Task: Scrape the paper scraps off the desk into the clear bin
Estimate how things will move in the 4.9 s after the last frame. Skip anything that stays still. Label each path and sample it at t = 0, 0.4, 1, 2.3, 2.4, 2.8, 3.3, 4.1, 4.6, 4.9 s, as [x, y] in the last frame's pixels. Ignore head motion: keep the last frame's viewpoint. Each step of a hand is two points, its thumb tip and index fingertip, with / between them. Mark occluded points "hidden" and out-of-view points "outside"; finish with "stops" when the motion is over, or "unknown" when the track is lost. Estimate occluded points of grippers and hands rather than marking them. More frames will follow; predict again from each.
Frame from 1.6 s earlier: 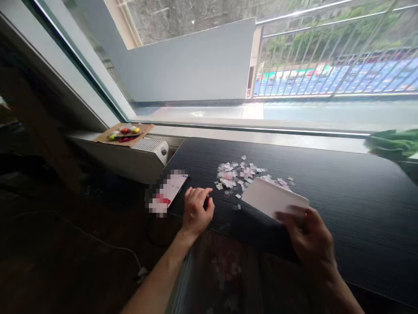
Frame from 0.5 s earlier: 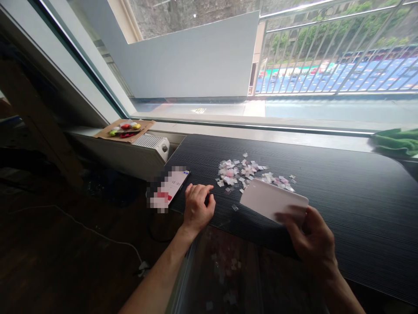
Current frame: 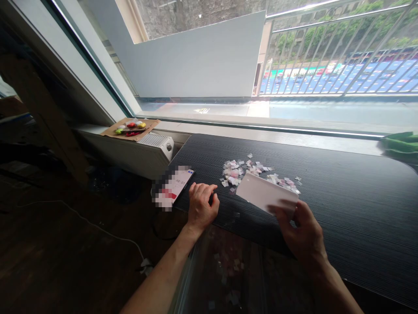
white plastic scraper: [266, 195] [265, 194] [257, 197] [257, 211] [263, 210] [264, 219] [259, 224] [349, 220] [340, 215] [342, 216]
pile of paper scraps: [252, 172] [253, 171] [253, 173] [255, 177] [256, 177] [258, 179] [258, 180] [260, 180] stops
left hand: [214, 194]/[218, 188] [214, 194]/[218, 188] [214, 194]/[218, 188] [215, 193]/[218, 188] [215, 193]/[218, 188] [214, 193]/[218, 188] [215, 193]/[218, 189] [236, 215]/[243, 213] [241, 224]/[246, 220] [240, 224]/[245, 220]
right hand: [274, 209]/[276, 202] [272, 206]/[274, 199] [269, 207]/[270, 199] [271, 219]/[270, 213] [275, 221]/[274, 214] [278, 229]/[276, 222] [272, 235]/[271, 228] [363, 238]/[363, 230] [360, 234]/[358, 227] [358, 233]/[357, 225]

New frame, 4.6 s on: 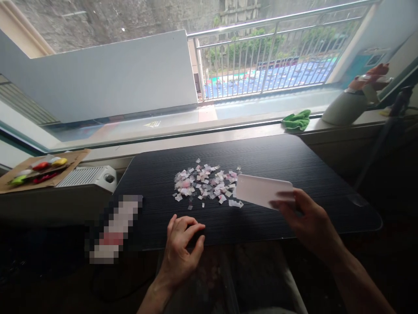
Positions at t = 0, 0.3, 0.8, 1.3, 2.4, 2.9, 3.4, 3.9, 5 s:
white plastic scraper: [265, 192] [267, 192] [276, 190] [259, 193] [264, 210] [272, 200] [258, 204] [260, 211] [258, 209]
right hand: [277, 202]/[276, 196] [277, 201]/[276, 194] [286, 198]/[287, 193] [272, 197]/[269, 189] [278, 210]/[273, 204] [287, 206]/[282, 198] [270, 204]/[266, 197] [276, 212]/[270, 204] [272, 211]/[267, 203]

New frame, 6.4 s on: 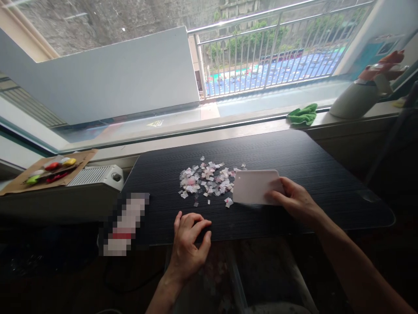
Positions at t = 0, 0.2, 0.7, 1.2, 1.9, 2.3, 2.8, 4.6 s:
white plastic scraper: [257, 187] [264, 187] [264, 192] [274, 190] [277, 185] [267, 177] hidden [263, 192]
left hand: [206, 231]/[210, 225] [207, 230]/[211, 224] [227, 219]/[230, 205] [229, 220]/[233, 208] [225, 219]/[229, 212] stops
right hand: [270, 192]/[269, 187] [274, 194]/[272, 187] [274, 197]/[272, 191] [285, 196]/[284, 190] [286, 191]/[285, 187] [275, 186]/[277, 180] unknown

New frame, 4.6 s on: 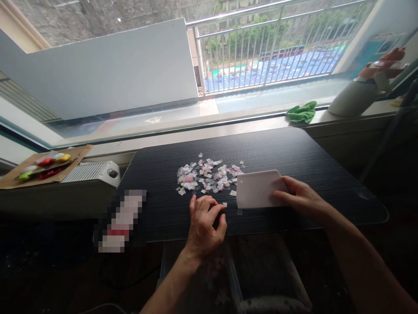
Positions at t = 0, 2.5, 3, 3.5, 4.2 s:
white plastic scraper: [261, 189] hidden hidden [253, 219] [279, 189]
left hand: [221, 215]/[226, 208] [184, 215]/[186, 209] [184, 215]/[186, 210] [182, 215]/[186, 210] [212, 215]/[218, 210]

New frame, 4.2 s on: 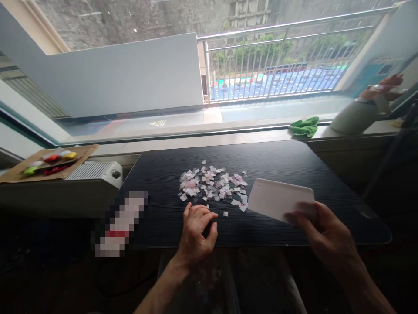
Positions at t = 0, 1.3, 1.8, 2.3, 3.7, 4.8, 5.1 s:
white plastic scraper: [281, 201] [272, 209] [269, 220] [260, 189] [282, 207] [278, 216] [282, 222]
left hand: [213, 224]/[218, 219] [213, 224]/[218, 219] [214, 224]/[217, 219] [213, 223]/[217, 219] [225, 233]/[229, 227] [241, 248]/[247, 235] [244, 252]/[252, 243]
right hand: [291, 210]/[291, 206] [285, 214]/[283, 209] [286, 223]/[284, 220] [273, 199]/[273, 194] [294, 212]/[293, 206] [294, 221]/[288, 214] [300, 226]/[293, 219]

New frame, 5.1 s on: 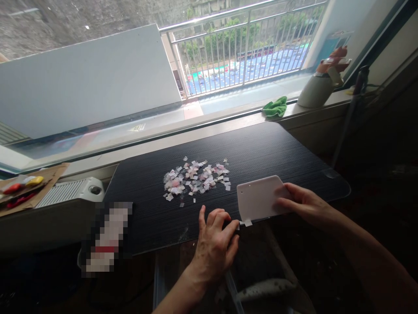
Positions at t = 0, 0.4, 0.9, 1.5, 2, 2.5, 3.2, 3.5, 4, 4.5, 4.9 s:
white plastic scraper: [262, 199] [260, 200] [250, 164] [245, 167] [243, 168] [248, 177] [247, 188] [246, 190] [255, 183] [254, 184] [249, 183]
left hand: [233, 234]/[239, 224] [234, 240]/[241, 230] [201, 216]/[206, 208] [201, 216]/[205, 208] [201, 215]/[205, 208] [201, 216]/[205, 208] [201, 216]/[205, 208] [201, 216]/[205, 208] [203, 216]/[206, 209] stops
right hand: [276, 199]/[271, 195] [275, 201]/[271, 196] [259, 170]/[260, 167] [254, 174]/[254, 170] [253, 173]/[253, 169] [260, 181]/[259, 176] [259, 187]/[256, 182] [259, 189]/[256, 185] [266, 185]/[264, 180] stops

